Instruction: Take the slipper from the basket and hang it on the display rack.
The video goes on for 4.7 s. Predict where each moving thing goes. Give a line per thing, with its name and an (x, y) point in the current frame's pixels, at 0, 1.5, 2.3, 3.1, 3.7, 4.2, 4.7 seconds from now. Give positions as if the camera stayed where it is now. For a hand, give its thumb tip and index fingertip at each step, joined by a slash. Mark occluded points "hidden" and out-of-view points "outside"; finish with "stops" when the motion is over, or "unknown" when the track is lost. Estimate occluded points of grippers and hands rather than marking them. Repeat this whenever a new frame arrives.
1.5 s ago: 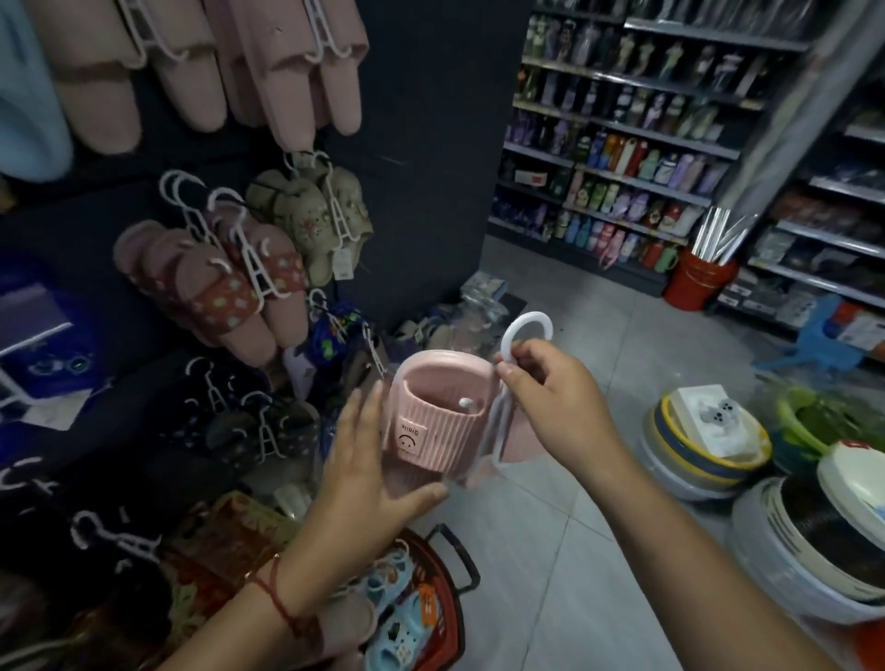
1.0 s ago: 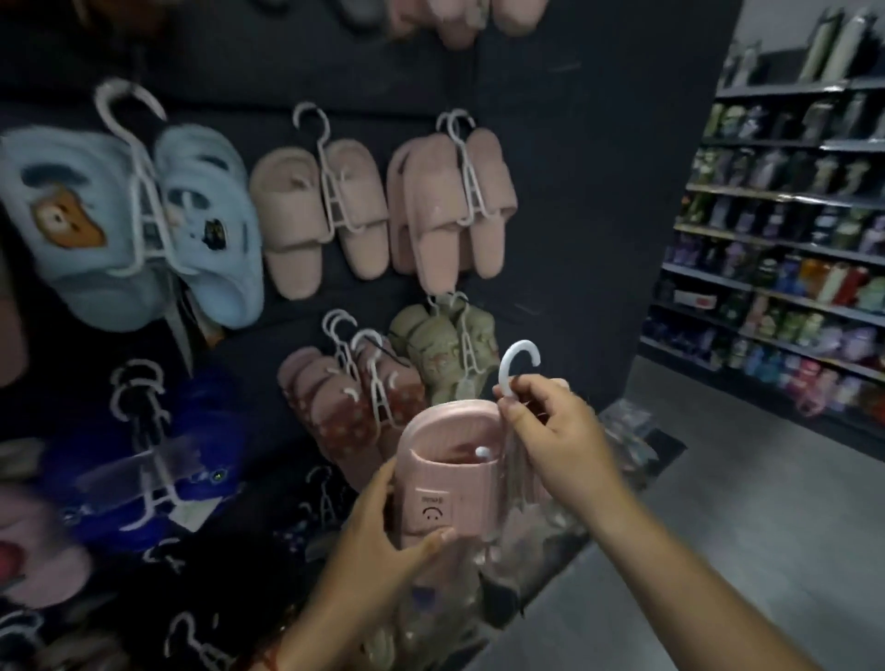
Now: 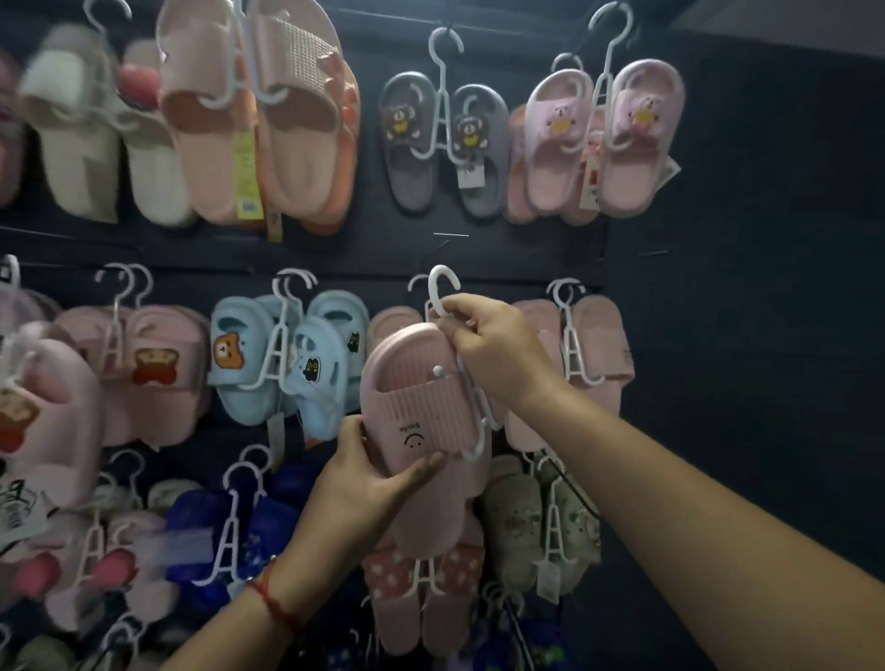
pink smiley slippers on hanger: (429, 429) (600, 415) (566, 388) hidden hidden hidden hidden
left hand: (443, 457)/(394, 423) (619, 399)/(570, 370) (562, 389)/(530, 356) outside outside outside outside
right hand: (443, 317)/(440, 329) (632, 302)/(618, 309) (598, 315)/(593, 305) outside outside outside outside

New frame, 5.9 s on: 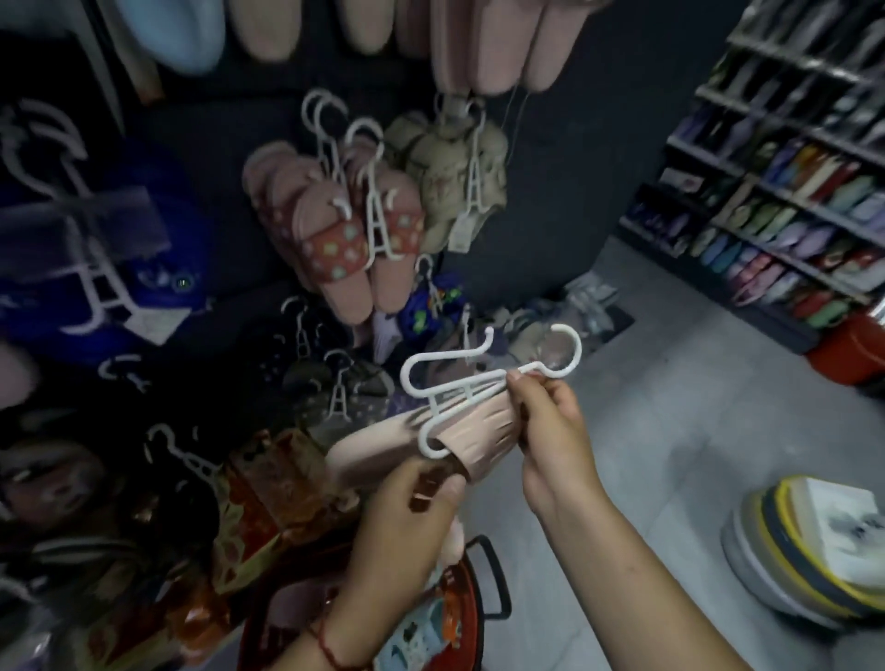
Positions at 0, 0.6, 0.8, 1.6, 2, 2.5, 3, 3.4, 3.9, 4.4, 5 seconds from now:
pale pink slipper: (436, 440) (561, 340) (571, 324) (595, 262) (564, 287) (505, 284) (528, 310) (523, 308) (510, 277) (484, 300) (483, 372)
pale pink slipper with price tag: (448, 546) (616, 508) (623, 493) (675, 442) (622, 434) (594, 459) (586, 448) (620, 477) (568, 420) (533, 484) (465, 496)
white plastic slipper hanger: (477, 380) (477, 270) (493, 253) (525, 209) (503, 261) (541, 313) (564, 282) (572, 260) (550, 264) (518, 298) (525, 384)
left hand: (456, 472)/(459, 471) (530, 342)/(537, 320) (564, 329)/(571, 300) (590, 309)/(592, 217) (565, 279)/(554, 225) (480, 273)/(469, 238) (499, 310)/(484, 263) (492, 338)/(478, 281) (553, 309)/(536, 315) (522, 305)/(518, 312) (498, 402)/(517, 408)
right hand: (508, 375)/(514, 374) (640, 202)/(578, 232) (649, 186)/(607, 213) (637, 98)/(619, 115) (613, 147)/(584, 187) (628, 225)/(630, 257) (638, 180)/(630, 217) (642, 166)/(632, 197) (613, 185)/(616, 204) (543, 381)/(530, 379) (476, 512)/(470, 468)

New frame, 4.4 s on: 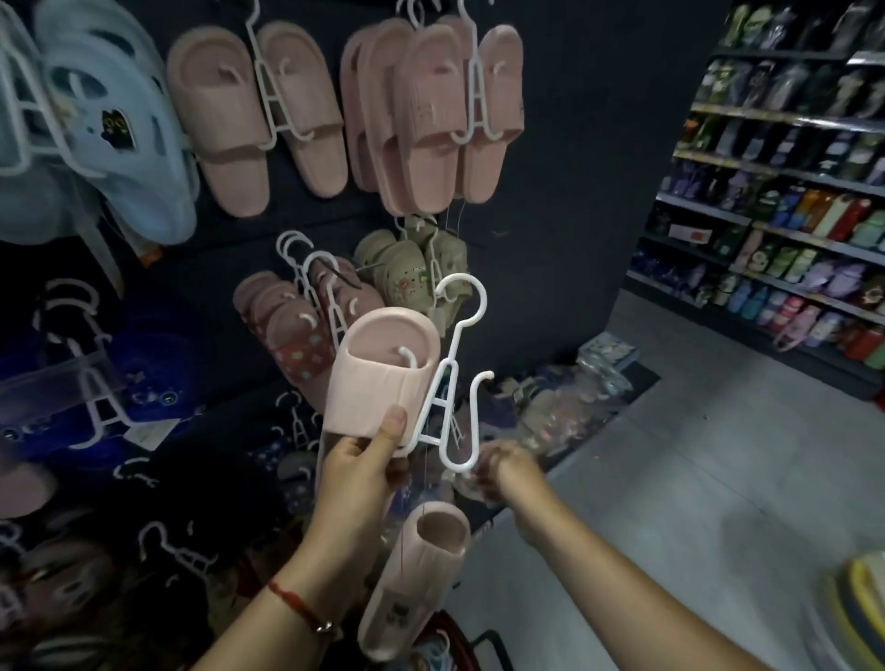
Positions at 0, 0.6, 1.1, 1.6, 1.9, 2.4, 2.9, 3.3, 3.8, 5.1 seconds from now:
pale pink slipper: (376, 401) (386, 465) (354, 483) (315, 552) (303, 604) (318, 610) (322, 590) (333, 558) (292, 535) (391, 292)
pale pink slipper with price tag: (415, 578) (427, 583) (388, 646) (412, 612) (453, 594) (430, 608) (415, 654) (423, 602) (408, 596) (438, 239)
white plastic slipper hanger: (447, 385) (444, 469) (413, 483) (381, 549) (377, 604) (387, 600) (378, 591) (399, 549) (388, 510) (410, 204)
left hand: (403, 406)/(416, 407) (402, 493)/(424, 498) (368, 513)/(387, 515) (339, 572)/(355, 579) (331, 617)/(334, 609) (344, 633)/(353, 621) (338, 601)/(359, 616) (353, 585)/(381, 583) (341, 575)/(360, 601) (411, 294)/(303, 182)
right hand: (486, 461)/(470, 460) (439, 601)/(434, 552) (417, 635)/(404, 606) (426, 608)/(428, 593) (466, 548)/(462, 557) (442, 547)/(446, 560) (410, 595)/(427, 595) (419, 567)/(438, 538) (406, 451)/(412, 478) (386, 177)/(381, 196)

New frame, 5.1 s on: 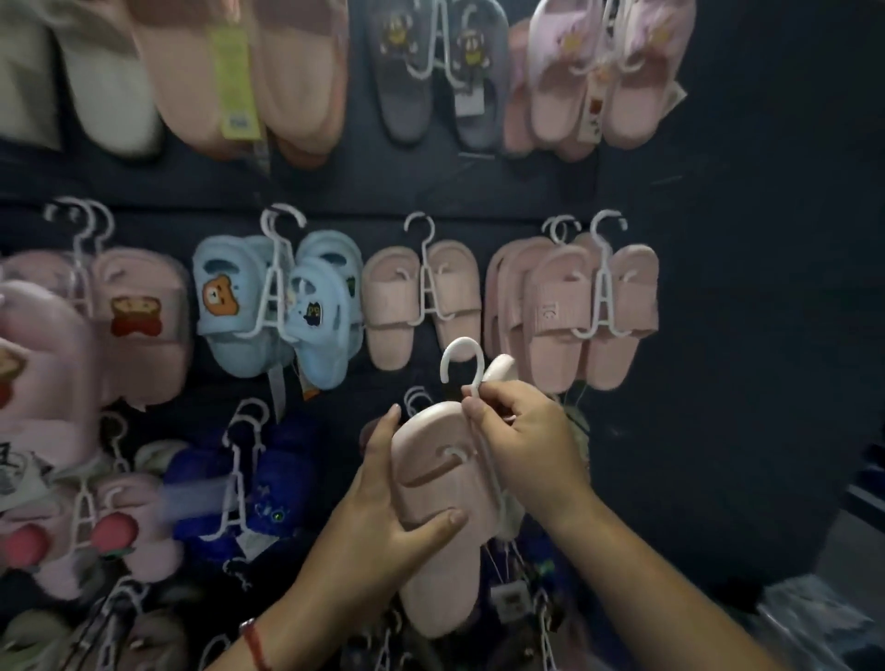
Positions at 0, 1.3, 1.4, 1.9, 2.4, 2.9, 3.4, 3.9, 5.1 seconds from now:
pale pink slipper: (440, 512) (419, 350) (412, 345) (401, 342) (396, 323) stops
pale pink slipper with price tag: (503, 463) (481, 353) (482, 356) (468, 346) (464, 322) stops
white plastic slipper hanger: (478, 429) (455, 292) (450, 291) (440, 293) stops
left hand: (466, 513)/(394, 396) (421, 310)/(391, 237) (419, 306)/(400, 239) (433, 312)/(388, 248) (430, 384)/(415, 321) outside outside outside outside
right hand: (471, 395)/(465, 408) (459, 256)/(463, 271) (454, 259)/(453, 276) (445, 263)/(441, 262) (453, 366)/(446, 355) outside outside outside outside

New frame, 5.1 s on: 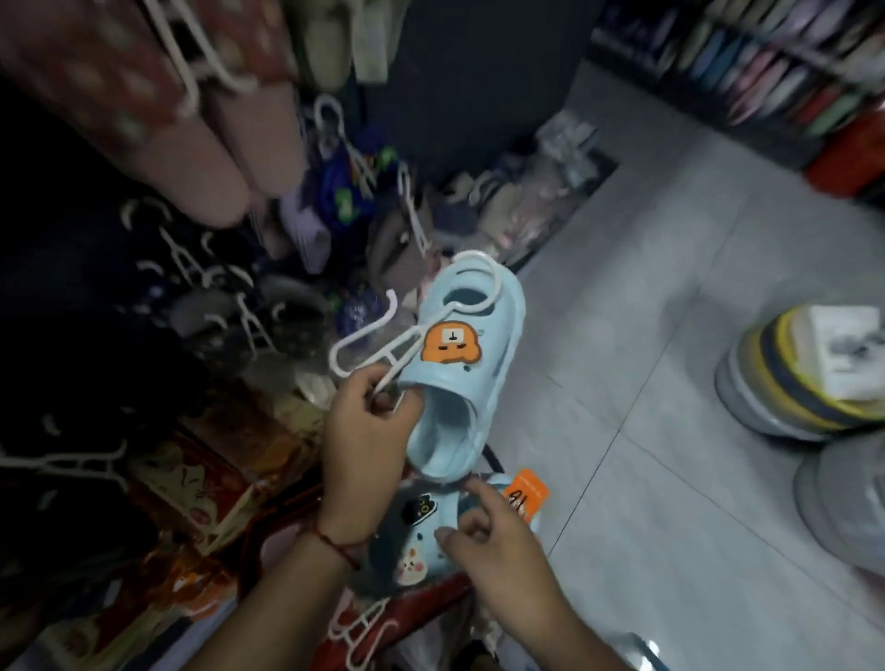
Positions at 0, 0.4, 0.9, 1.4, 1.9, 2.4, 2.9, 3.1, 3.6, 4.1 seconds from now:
blue bear clog with hanger: (459, 362) outside hidden hidden hidden (800, 186) (828, 333) outside outside (801, 638)
blue clog with black cat charm: (436, 533) (490, 433) outside (671, 524) (618, 558) (599, 570) (599, 570) (599, 570) (599, 570) (607, 577)
left hand: (418, 393)/(410, 385) outside unknown
right hand: (438, 536)/(443, 488) (501, 550)/(478, 388) (875, 267)/(782, 122) unknown

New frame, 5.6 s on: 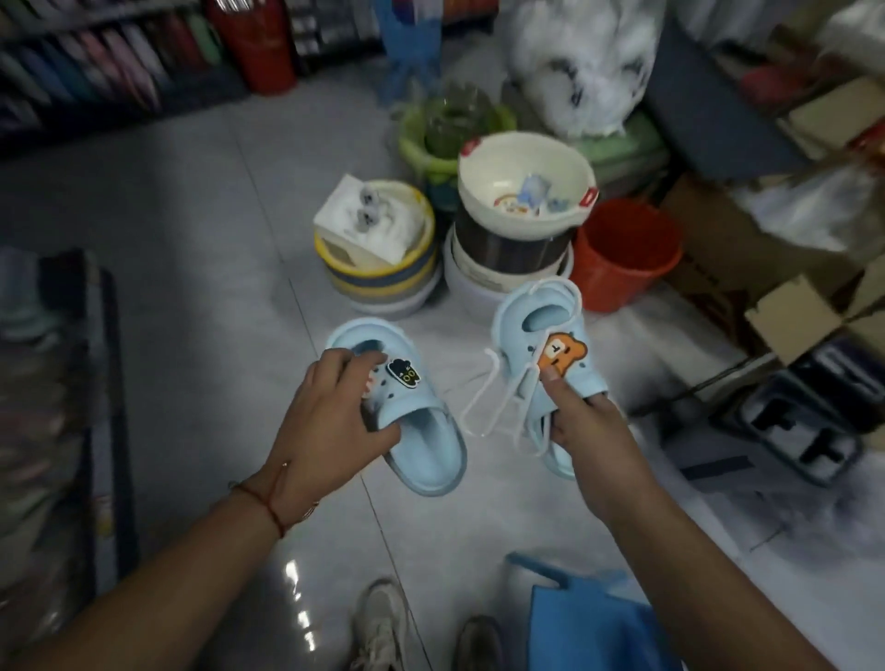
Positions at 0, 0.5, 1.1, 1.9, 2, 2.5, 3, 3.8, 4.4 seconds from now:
blue bear clog with hanger: (550, 367) outside hidden hidden hidden hidden hidden hidden hidden
blue clog with black cat charm: (401, 404) (289, 469) hidden hidden hidden hidden hidden hidden outside
right hand: (542, 371)/(541, 360) outside unknown

